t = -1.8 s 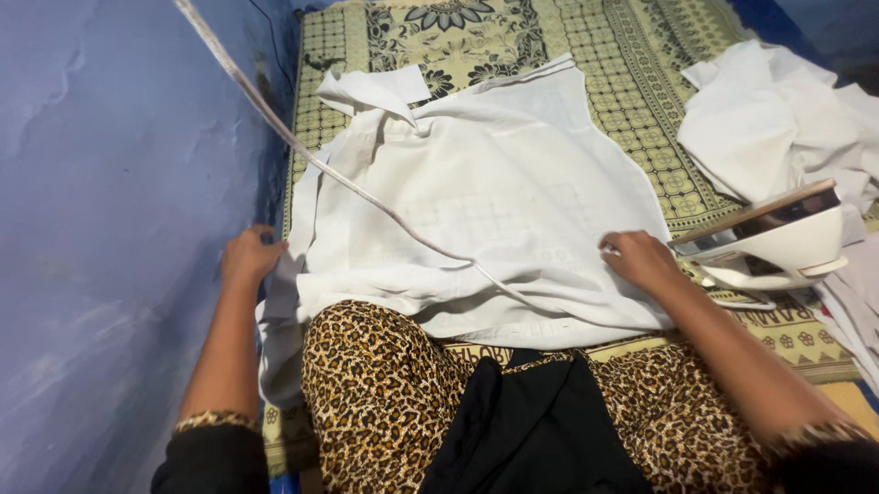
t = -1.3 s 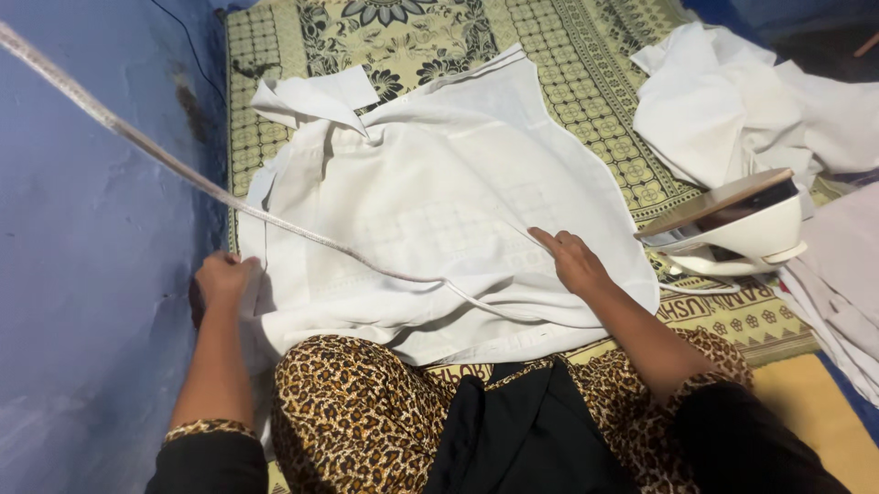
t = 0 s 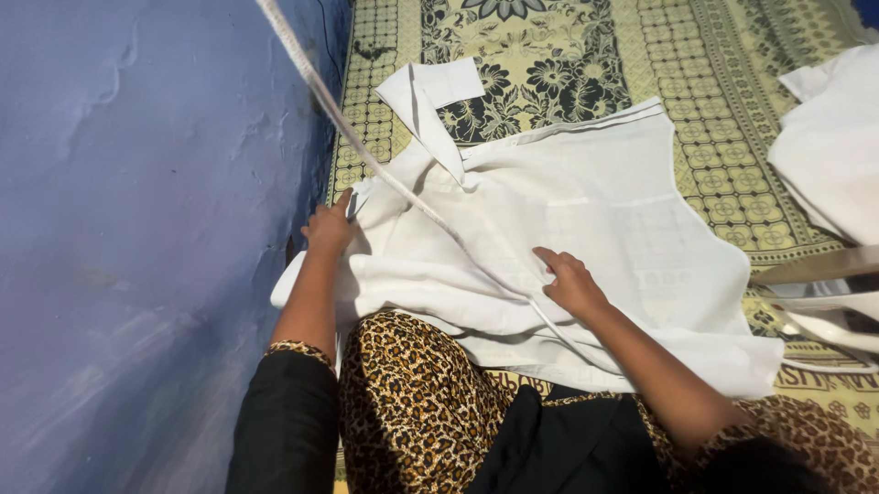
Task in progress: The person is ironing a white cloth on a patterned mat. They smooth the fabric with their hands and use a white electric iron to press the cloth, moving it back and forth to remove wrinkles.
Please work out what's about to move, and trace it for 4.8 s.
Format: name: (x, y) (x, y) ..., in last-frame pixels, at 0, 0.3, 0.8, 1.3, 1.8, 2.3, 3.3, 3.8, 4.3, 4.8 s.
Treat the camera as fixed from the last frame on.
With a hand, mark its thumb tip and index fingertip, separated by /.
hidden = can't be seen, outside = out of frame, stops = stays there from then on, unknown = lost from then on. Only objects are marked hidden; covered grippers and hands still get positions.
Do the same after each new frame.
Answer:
white button-up shirt: (529, 254) (536, 262) (530, 258) (530, 258) (528, 270) (519, 279) (491, 255) (507, 260) (512, 247) (494, 241)
left hand: (358, 227)/(347, 190) (359, 239)/(354, 219) (438, 154)/(420, 144) (466, 249)/(495, 240) (424, 229)/(418, 196) (358, 235)/(337, 207) (330, 188)/(326, 183) (346, 155)/(343, 154) (360, 128)/(357, 119) (414, 157)/(392, 121)
right hand: (546, 288)/(536, 248) (541, 311)/(535, 274) (542, 308)/(547, 263) (574, 246)/(629, 193) (556, 255)/(542, 241) (645, 306)/(635, 284) (585, 142)/(582, 135) (661, 125)/(665, 132) (682, 87)/(677, 84) (608, 124)/(630, 89)

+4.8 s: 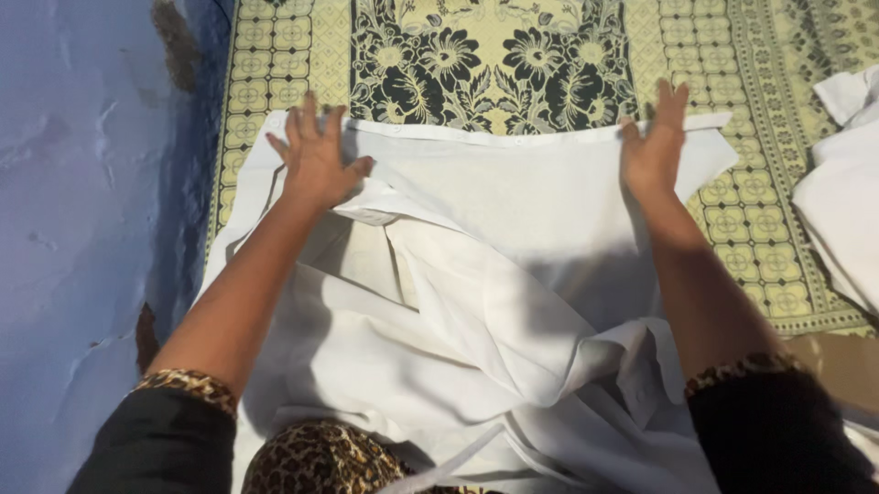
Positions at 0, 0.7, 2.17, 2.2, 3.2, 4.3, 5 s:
white button-up shirt: (474, 281) (484, 296) (486, 301) (486, 301) (485, 287) (485, 285) (511, 276)
white electric iron: (838, 377) (838, 377) (838, 377) (838, 377) (838, 377) (838, 377) outside
left hand: (370, 166)/(338, 111) (430, 298)/(464, 274) (293, 155)/(279, 159) (294, 155)/(282, 161) (395, 148)/(386, 125) (459, 276)/(482, 220) (379, 370)/(356, 334)
right hand: (627, 132)/(664, 88) (714, 240)/(707, 228) (557, 164)/(557, 145) (556, 163)/(556, 146) (480, 224)/(482, 208) (681, 363)/(702, 353) outside

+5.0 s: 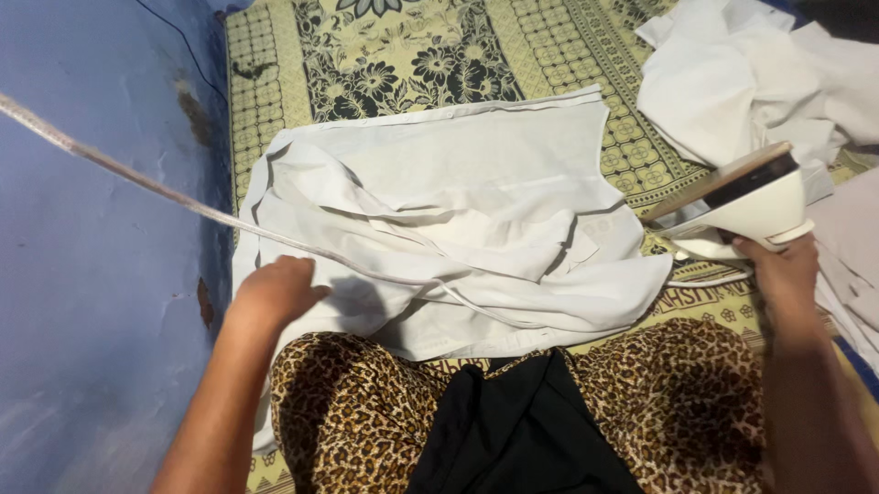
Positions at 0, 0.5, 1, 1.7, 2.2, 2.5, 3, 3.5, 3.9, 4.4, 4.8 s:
white button-up shirt: (433, 226) (433, 230) (424, 242) (426, 248) (426, 248) (426, 256) (414, 252) (397, 256) (426, 254) (426, 254) (408, 255)
white electric iron: (735, 209) (709, 180) (718, 184) (575, 204) (574, 202) (562, 177) (554, 178) (561, 137) (578, 140) (601, 170) (588, 162)
left hand: (327, 291)/(308, 272) (590, 265)/(582, 261) (613, 302)/(622, 296) (613, 319)/(624, 307) (517, 169)/(489, 148) (479, 123)/(492, 118) (478, 92)/(476, 90) (473, 96)/(476, 81) (529, 186)/(516, 159) (530, 198)/(512, 167) (525, 128)/(530, 112)
right hand: (738, 242)/(753, 223) (715, 212)/(738, 195) (735, 208)/(768, 190) (576, 190)/(582, 168) (559, 190)/(587, 175) (547, 159)/(580, 150) (542, 158)/(578, 150) (552, 103)/(589, 107) (573, 104)/(605, 105) (602, 134)/(633, 136) (591, 132)/(623, 132)

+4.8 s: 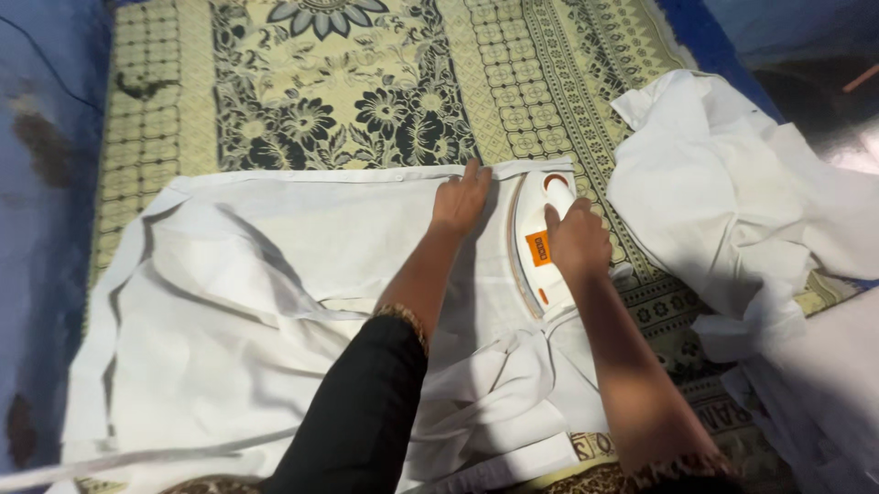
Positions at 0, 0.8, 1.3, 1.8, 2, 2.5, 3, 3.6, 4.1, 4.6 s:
white button-up shirt: (336, 329) (318, 328) (342, 325) stops
white electric iron: (543, 243) (527, 187) (551, 191) (551, 242) (552, 209) (557, 172) (550, 260) (563, 175) (561, 190) (542, 249)
left hand: (475, 188)/(481, 171) (470, 146)/(471, 133) (489, 268)/(473, 229) (477, 270)/(462, 232) (472, 269)/(457, 230) (469, 270)/(455, 231) (476, 267)/(462, 228) stops
right hand: (547, 210)/(580, 212) (530, 146)/(560, 147) (555, 151)/(586, 153) (557, 205)/(585, 211) (556, 168)/(585, 169) (562, 130)/(594, 128) (554, 226)/(585, 232) (568, 133)/(597, 136) (566, 152)/(594, 155) (543, 214)/(576, 219)

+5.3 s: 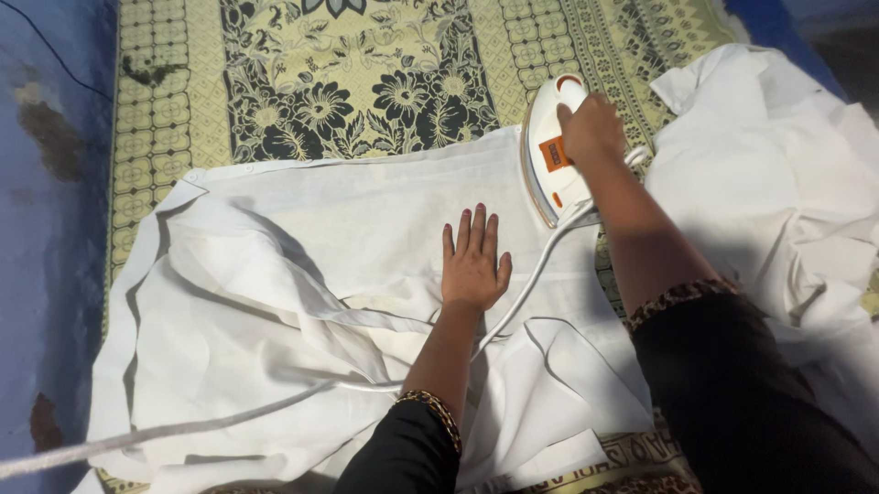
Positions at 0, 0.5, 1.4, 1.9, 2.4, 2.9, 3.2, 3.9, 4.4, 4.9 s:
white button-up shirt: (371, 316) (371, 316) (362, 305) (350, 304) (374, 311) (360, 302) (389, 317) (389, 317) (389, 317) (379, 311)
white electric iron: (558, 151) (560, 221) (545, 218) (520, 180) (523, 196) (520, 227) (513, 191) (545, 260) (505, 198) (499, 227)
left hand: (505, 256)/(491, 215) (504, 219)/(495, 200) (453, 132)/(452, 126) (451, 129)/(448, 115) (418, 152)/(400, 140) (409, 135)/(395, 124) (415, 173)/(414, 128) (438, 274)/(401, 221) (433, 267)/(399, 217) (411, 180)/(401, 169)
right hand: (560, 109)/(594, 108) (561, 184)/(592, 187) (542, 183)/(577, 183) (517, 140)/(551, 138) (516, 160)/(549, 156) (519, 196)/(555, 189) (509, 152)/(542, 150) (539, 231)/(572, 225) (498, 161)/(530, 157) (493, 193)/(526, 185)

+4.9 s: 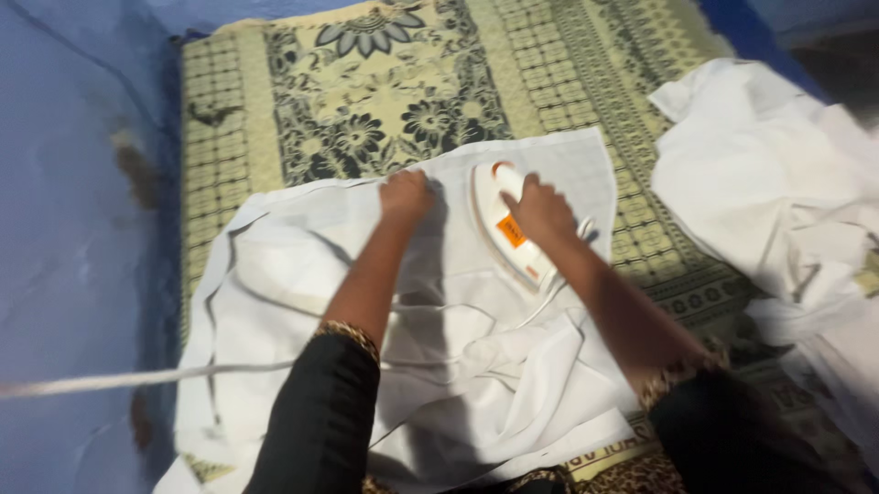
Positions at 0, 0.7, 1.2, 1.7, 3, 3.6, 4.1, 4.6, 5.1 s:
white electric iron: (510, 226) (481, 217) (466, 183) (490, 202) (499, 205) (528, 211) (523, 172) (543, 225) (534, 173)
left hand: (428, 193)/(418, 184) (414, 166)/(410, 162) (404, 162)/(401, 153) (455, 247)/(423, 213) (459, 260)/(422, 215) (457, 262)/(419, 215) (452, 262)/(414, 215) (454, 265)/(416, 216) (448, 257)/(410, 211)
right hand: (502, 196)/(531, 188) (474, 184)/(502, 183) (457, 147)/(483, 146) (481, 169)/(507, 163) (492, 171)/(519, 168) (525, 175)/(555, 176) (519, 136)/(550, 133) (541, 190)/(571, 192) (529, 138)/(560, 133)

